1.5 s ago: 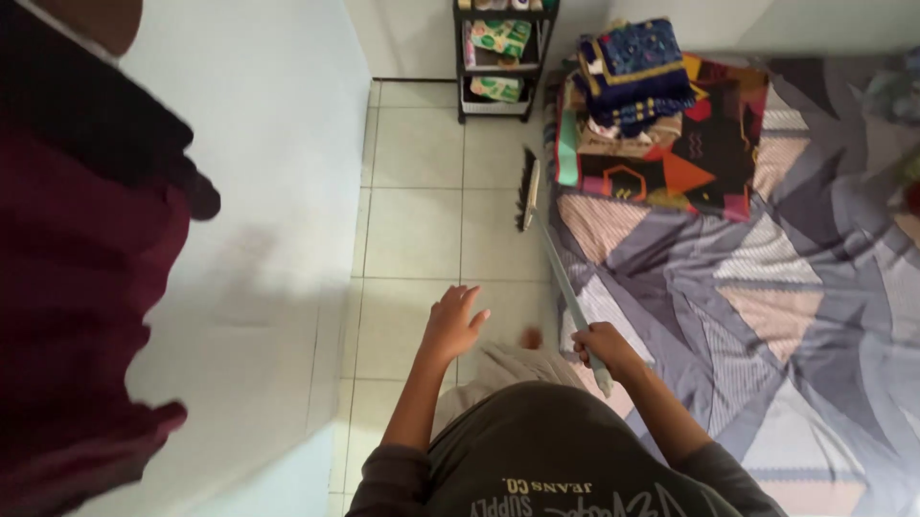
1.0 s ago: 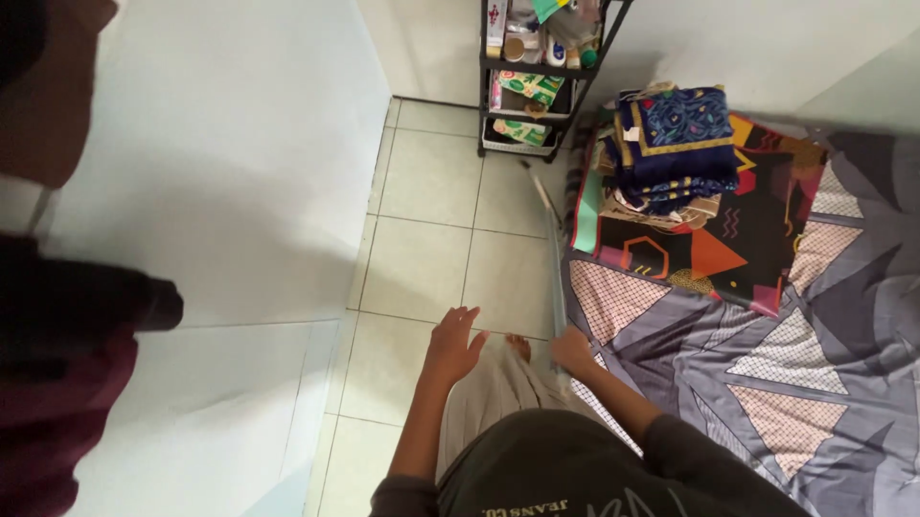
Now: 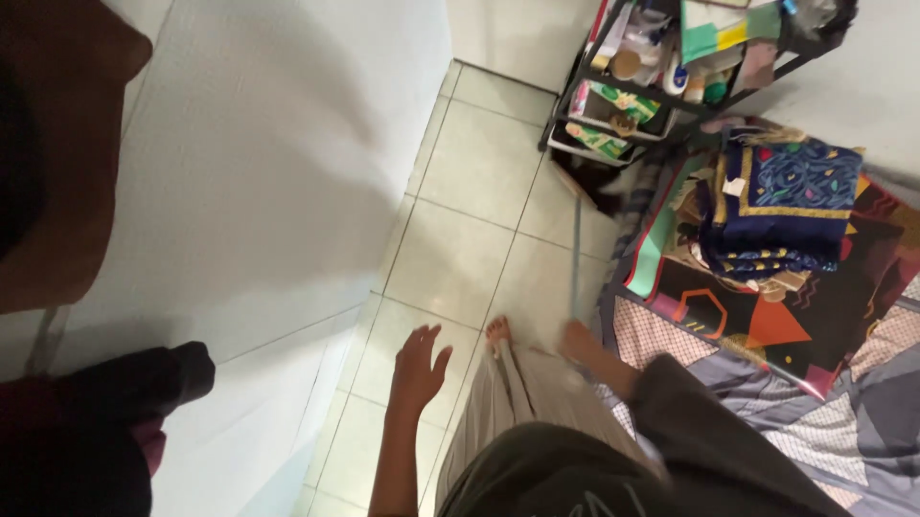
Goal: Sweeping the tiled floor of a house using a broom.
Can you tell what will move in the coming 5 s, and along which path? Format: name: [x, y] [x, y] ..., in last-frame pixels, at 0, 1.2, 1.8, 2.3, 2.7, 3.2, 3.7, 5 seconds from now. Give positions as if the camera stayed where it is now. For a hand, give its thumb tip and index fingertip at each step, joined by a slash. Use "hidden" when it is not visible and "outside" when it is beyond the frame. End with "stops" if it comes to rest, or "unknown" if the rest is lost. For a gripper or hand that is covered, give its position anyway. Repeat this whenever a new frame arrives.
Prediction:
broom with black bristles: [578, 237] [553, 272] [509, 125] [477, 221] [497, 114] [405, 348] [413, 244] [485, 342]
left hand: [451, 352]/[440, 330] [487, 307]/[469, 291] [440, 304]/[420, 299] [415, 310]/[394, 313] [463, 341]/[446, 354] [508, 391]/[497, 410] [480, 441]/[475, 460] [555, 358]/[573, 369]
right hand: [558, 341]/[569, 332] [676, 303]/[662, 303] [568, 182]/[575, 181] [575, 179]/[589, 174] [525, 105]/[543, 92] [438, 300]/[435, 290] [388, 201]/[390, 198] [403, 343]/[386, 344]

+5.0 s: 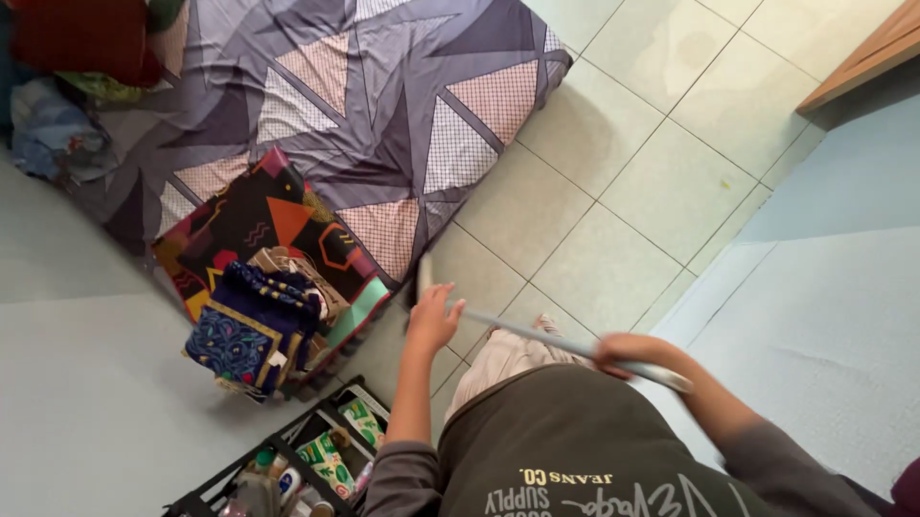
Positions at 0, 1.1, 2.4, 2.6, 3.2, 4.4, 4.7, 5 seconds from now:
broom with black bristles: [520, 329] [524, 318] [603, 273] [628, 172] [723, 231] [818, 52] [833, 113] [831, 156]
left hand: [461, 303]/[450, 283] [473, 273]/[463, 254] [560, 122]/[571, 89] [547, 120]/[559, 94] [570, 101]/[579, 82] [702, 47]/[701, 35] [801, 4]/outside outside
right hand: [599, 363]/[616, 372] [604, 350]/[601, 347] [615, 299]/[607, 291] [600, 198]/[602, 193] [664, 270]/[658, 281] [806, 112]/[807, 119] [810, 189]/[805, 202] [793, 200]/[782, 214]

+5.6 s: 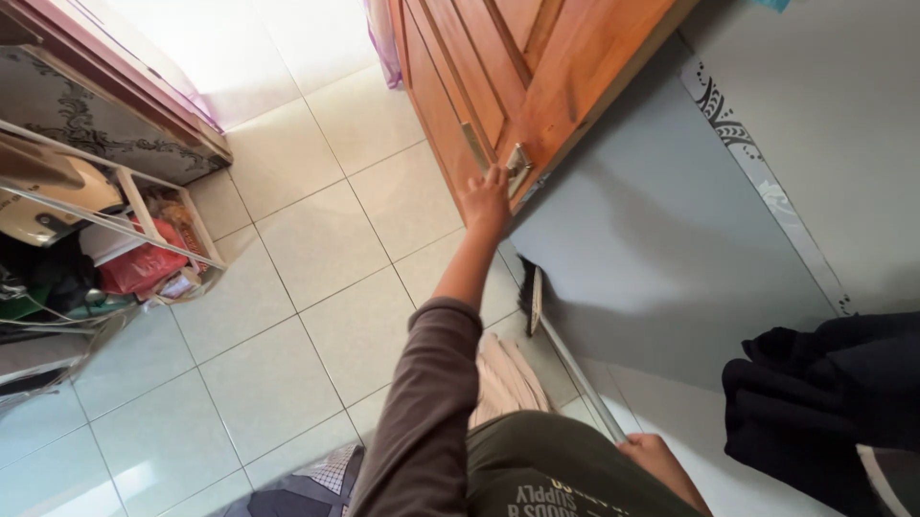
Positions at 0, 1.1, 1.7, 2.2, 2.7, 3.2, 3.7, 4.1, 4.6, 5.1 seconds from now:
broom with black bristles: [572, 365] [531, 326] [483, 263] [468, 124] [459, 238] [441, 297] [464, 294] [481, 370] [444, 424] [385, 263]
wooden door with metal handle: [510, 86] [350, 128] [249, 92] [187, 89] [236, 116] [319, 90] [394, 109] [480, 94] stops
left hand: [498, 200]/[500, 170] [368, 191]/[346, 165] [333, 202]/[287, 182] [299, 196]/[271, 178] [291, 197]/[260, 183] [322, 182]/[298, 180] [434, 188]/[398, 186] [525, 266]/[506, 235] [413, 459]/[400, 454] [430, 489]/[419, 490]
right hand: [614, 441]/[613, 453] [591, 371]/[597, 376] [533, 301]/[542, 305] [496, 171]/[497, 170] [506, 263]/[510, 265] [492, 304]/[491, 304] [535, 311]/[520, 297] [548, 337]/[532, 327] [481, 385]/[476, 383] [461, 274]/[463, 274]

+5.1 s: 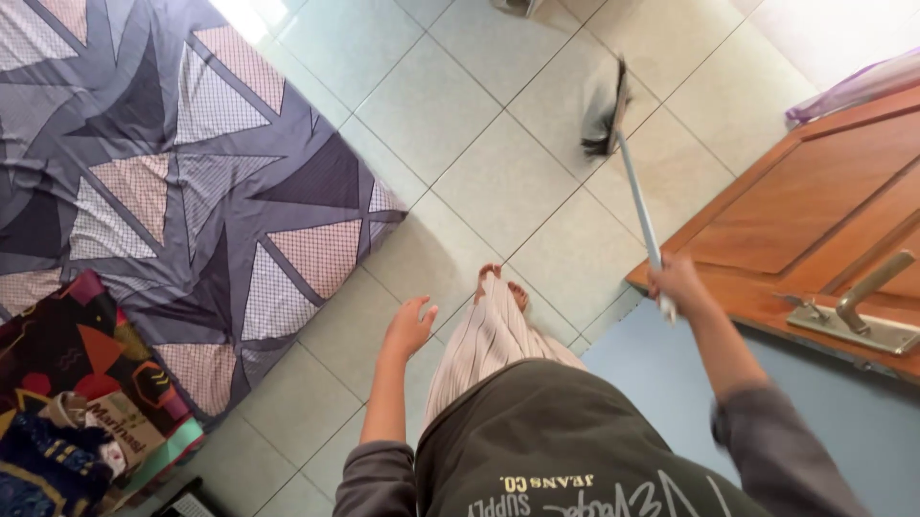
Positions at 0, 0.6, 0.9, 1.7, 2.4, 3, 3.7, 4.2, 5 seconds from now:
broom with black bristles: [635, 190] [583, 305] [704, 213] [477, 196] [486, 132] [434, 32] [429, 2] outside outside
left hand: [433, 305]/[425, 294] [459, 289]/[452, 277] [456, 289]/[449, 276] [398, 195]/[377, 171] [334, 172]/[311, 154] [323, 131]/[303, 116] [312, 46]/[293, 33] [237, 4]/outside outside
right hand: [648, 272]/[649, 274] [652, 357]/[652, 343] [700, 291]/[707, 283] [530, 237]/[529, 232] [546, 206]/[549, 200] [487, 64]/[494, 75] [491, 42]/[495, 43] outside/[369, 1] outside

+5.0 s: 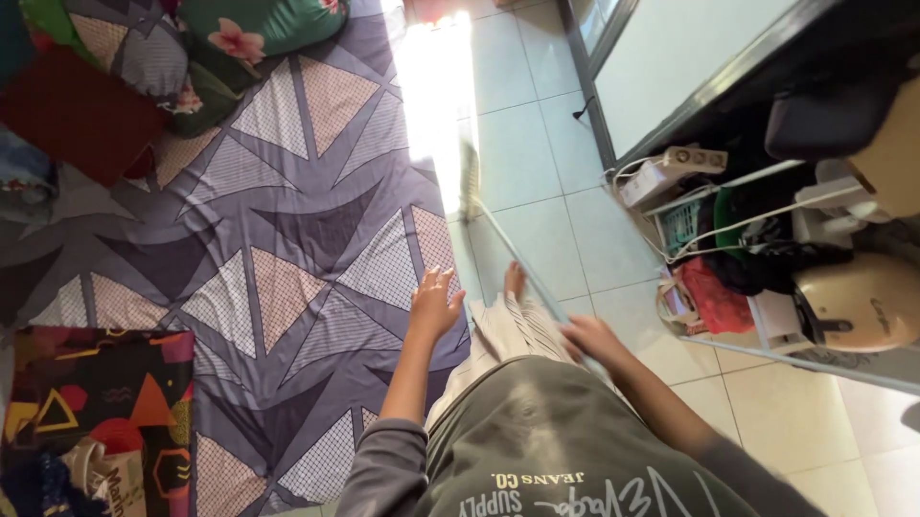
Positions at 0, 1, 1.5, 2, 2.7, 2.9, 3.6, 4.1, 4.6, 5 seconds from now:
broom with black bristles: [525, 270] [542, 140] [529, 80] outside outside outside [522, 17] [490, 66] [510, 58] [548, 163]
left hand: [463, 294]/[451, 272] [463, 152]/[449, 136] [430, 66]/[420, 48] [410, 5]/outside outside outside outside outside outside outside
right hand: [564, 328]/[567, 339] [595, 189]/[599, 201] [559, 116]/[567, 124] [542, 40]/[544, 48] outside outside [489, 44]/[480, 48] [421, 61]/[412, 61] [460, 73]/[459, 83] [480, 140]/[480, 149]

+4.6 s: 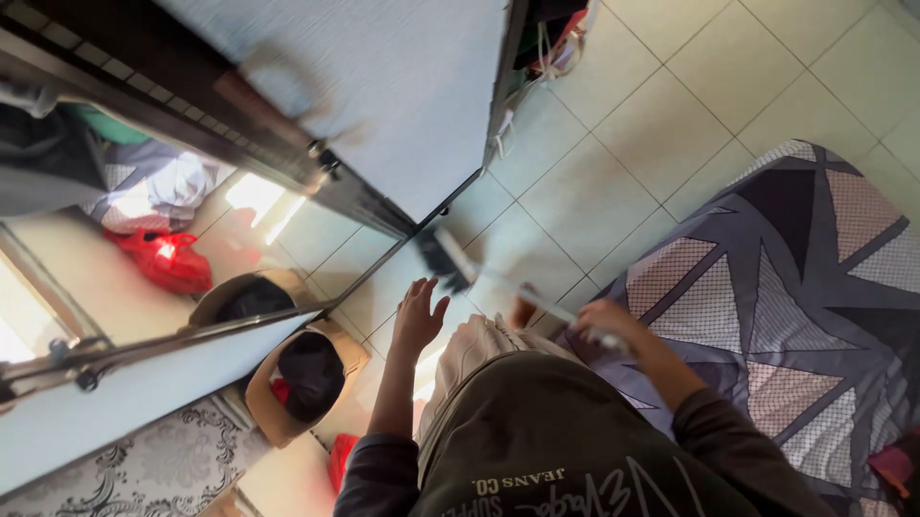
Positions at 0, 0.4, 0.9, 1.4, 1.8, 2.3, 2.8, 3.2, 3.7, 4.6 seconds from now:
broom with black bristles: [517, 292] [597, 203] [534, 296] [649, 167] [620, 179] [668, 83] [694, 179] [697, 102] [754, 171] outside
left hand: [446, 298]/[435, 279] [471, 275]/[458, 257] [500, 259]/[488, 241] [520, 229]/[509, 212] [569, 153]/[562, 136] [559, 113]/[554, 97] [592, 91]/[588, 76] [593, 90]/[588, 77] [659, 46]/[654, 33] outside
right hand: [573, 326]/[574, 324] [615, 274]/[619, 270] [617, 327]/[611, 324] [656, 228]/[660, 227] [675, 230]/[669, 232] [666, 137]/[671, 138] [751, 232]/[745, 230] [710, 162]/[713, 154] [757, 233]/[747, 244] [832, 46]/[828, 53]

